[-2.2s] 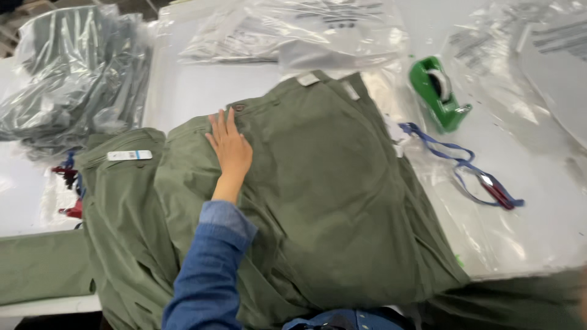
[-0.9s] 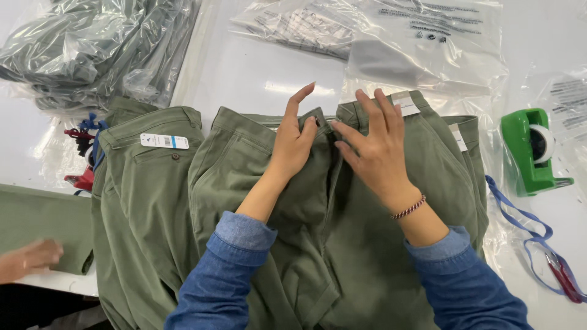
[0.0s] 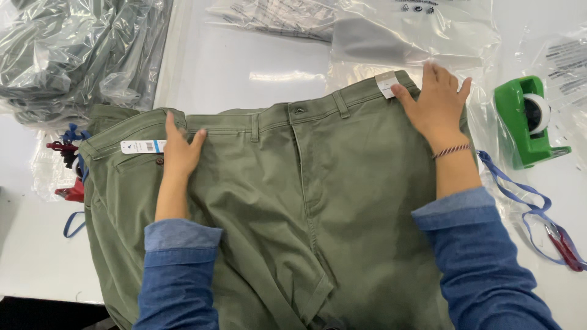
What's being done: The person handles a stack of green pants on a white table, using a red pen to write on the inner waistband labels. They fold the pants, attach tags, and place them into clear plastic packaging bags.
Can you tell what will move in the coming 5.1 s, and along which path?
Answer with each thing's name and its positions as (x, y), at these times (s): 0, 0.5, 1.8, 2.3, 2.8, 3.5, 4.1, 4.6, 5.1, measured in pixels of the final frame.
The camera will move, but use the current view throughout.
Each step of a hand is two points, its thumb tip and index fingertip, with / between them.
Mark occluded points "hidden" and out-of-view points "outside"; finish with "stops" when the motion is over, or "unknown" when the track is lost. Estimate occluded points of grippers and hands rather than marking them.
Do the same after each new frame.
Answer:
green pants: (312, 211) (332, 275) outside outside outside outside stops
green pants: hidden (340, 159) (340, 159) (340, 159) (340, 159) (340, 159) (337, 229) (338, 240) (334, 244)
red thread snips with blue lanyard: (563, 246) (563, 246) (563, 246) (563, 246) (563, 246) (583, 194) (455, 157) (452, 185) (455, 192)
left hand: (205, 133)/(170, 113) (119, 160)/(189, 158) unknown
right hand: (392, 88)/(428, 71) (436, 112)/(420, 127) outside outside outside outside/(577, 195) (437, 148)/(430, 162) (433, 174)/(429, 192) (433, 186)/(433, 207)

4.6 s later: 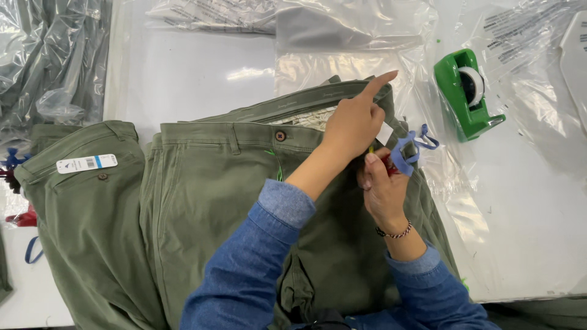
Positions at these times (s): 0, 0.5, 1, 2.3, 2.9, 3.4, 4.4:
green pants: (303, 229) (298, 234) (276, 221) (265, 219) (268, 218) (274, 208) (289, 204)
red thread snips with blue lanyard: (390, 163) (396, 170) (389, 198) (390, 193) (419, 188) (394, 181) (466, 172)
left hand: (376, 113)/(390, 79) (369, 137)/(372, 108) (360, 167)/(348, 144) (343, 160)/(342, 143) (348, 158)/(342, 142) (360, 150)/(354, 127) (360, 146)/(354, 121)
right hand: (370, 155)/(369, 173) (375, 166)/(378, 187) (373, 192)/(385, 211) (375, 181)/(372, 175) (407, 173)/(402, 176) (382, 169)/(382, 170) (462, 172)/(461, 160)

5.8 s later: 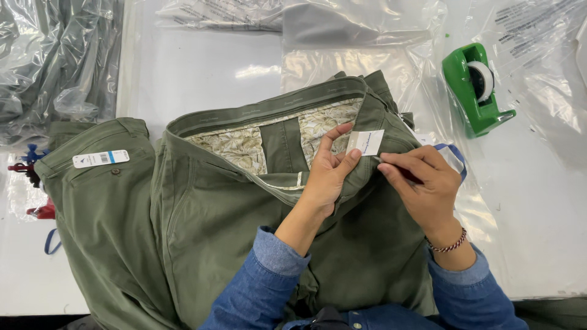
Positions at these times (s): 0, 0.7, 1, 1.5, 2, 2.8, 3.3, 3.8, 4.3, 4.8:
green pants: (284, 206) (303, 212) (303, 212) (303, 212) (303, 212) (301, 210) (294, 240) (295, 228) stops
green pants: hidden hidden hidden hidden hidden hidden (300, 150) (288, 146) (282, 145) (280, 147)
red thread snips with blue lanyard: (399, 170) (454, 167) (337, 167) (328, 150) (309, 162) (408, 92) (391, 170) (377, 130) (399, 159) (384, 128)
bright green string: hidden (285, 182) (279, 157) (281, 163) (257, 146) (145, 152) hidden hidden hidden hidden
left hand: (356, 156)/(349, 134) (295, 86)/(299, 44) (292, 164)/(278, 163) (298, 173)/(289, 174) (257, 150)/(261, 140) (152, 135)/(126, 126) (310, 110)/(313, 109) (367, 91)/(361, 77) (362, 97)/(358, 81) (351, 98)/(351, 82)
right hand: (383, 165)/(386, 161) (472, 163)/(459, 152) (325, 165)/(320, 163) (321, 149)/(319, 148) (303, 167)/(300, 148) (378, 108)/(403, 111) (371, 191)/(365, 180) (372, 122)/(366, 127) (377, 156)/(380, 154) (362, 126)/(364, 130)

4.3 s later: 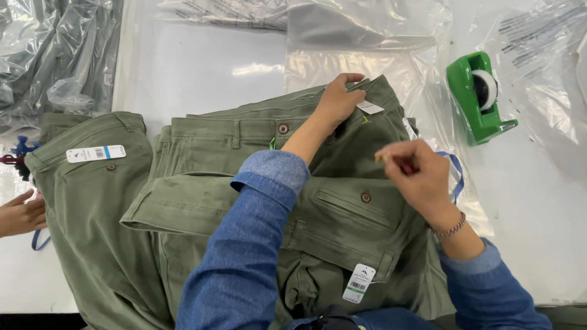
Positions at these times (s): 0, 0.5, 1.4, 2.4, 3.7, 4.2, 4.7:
red thread snips with blue lanyard: (405, 166) (391, 134) (535, 326) (402, 156) (482, 193) (329, 157) (293, 131)
bright green string: (272, 144) (272, 144) (272, 144) (272, 144) (272, 144) (243, 157) (215, 163)
left hand: (368, 102)/(363, 85) (357, 103)/(358, 86) (476, 321)/(513, 325) (289, 118)/(292, 106) (335, 100)/(341, 85) (262, 146)/(267, 153) (236, 148)/(247, 151)
right hand: (383, 162)/(386, 160) (369, 131)/(370, 135) outside (394, 154)/(388, 145) (462, 183)/(463, 192) (321, 171)/(311, 144) (290, 135)/(294, 126)

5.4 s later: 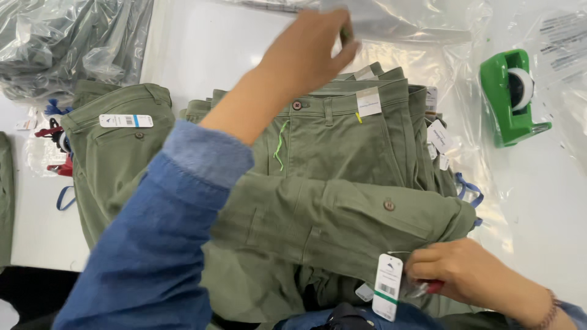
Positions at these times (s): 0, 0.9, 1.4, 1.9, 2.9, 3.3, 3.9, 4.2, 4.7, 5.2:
green pants: (330, 225) (309, 243) stops
green pants: (316, 142) (303, 146) (300, 148) (300, 148) (300, 148) (305, 151) stops
red thread snips with blue lanyard: (427, 287) (368, 114) (461, 175) (391, 147) (296, 109) (341, 101) (324, 113) (331, 114) stops
bright green string: (344, 37) (370, 117) (381, 150) hidden hidden hidden hidden hidden hidden hidden
bright green string: (281, 145) (281, 145) (281, 145) (281, 145) (252, 131) (262, 115) (278, 88) (280, 88) (284, 94) (285, 92)
left hand: (344, 49)/(338, 50) (363, 81)/(358, 96) (410, 119)/(440, 102) (287, 113)/(280, 123) (262, 112)/(269, 119) (300, 93)/(296, 97) (292, 88)/(299, 94) (294, 89)/(300, 94) (296, 94)/(301, 98) (297, 96)/(303, 99)
right hand: (426, 279)/(413, 284) (370, 117)/(371, 113) (427, 179)/(424, 180) (531, 313)/(535, 325) (294, 114)/(300, 109) (330, 107)/(330, 96) (316, 114)/(317, 102) (318, 117)/(323, 102) (318, 118)/(320, 108) (320, 117)/(326, 101)

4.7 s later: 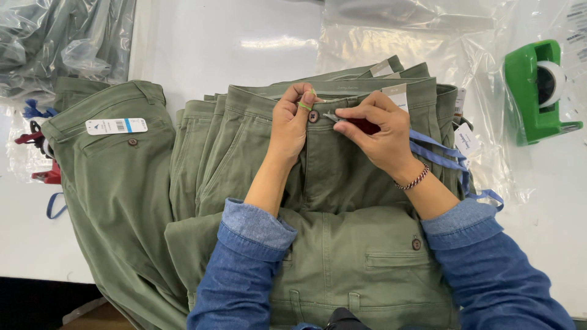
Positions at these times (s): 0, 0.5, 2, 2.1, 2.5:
red thread snips with blue lanyard: (356, 123) (356, 123) (379, 118) (405, 110) (496, 216)
bright green string: (305, 105) (313, 111) (324, 121) (325, 123) (472, 246)
left hand: (308, 96)/(313, 100) (314, 101)/(319, 104) (319, 105)/(325, 110) (323, 108)/(327, 111) (425, 195)/(425, 190)
right hand: (337, 126)/(339, 115) (340, 127)/(348, 109) (355, 114)/(361, 109) (377, 102)/(381, 105) (467, 227)/(478, 245)

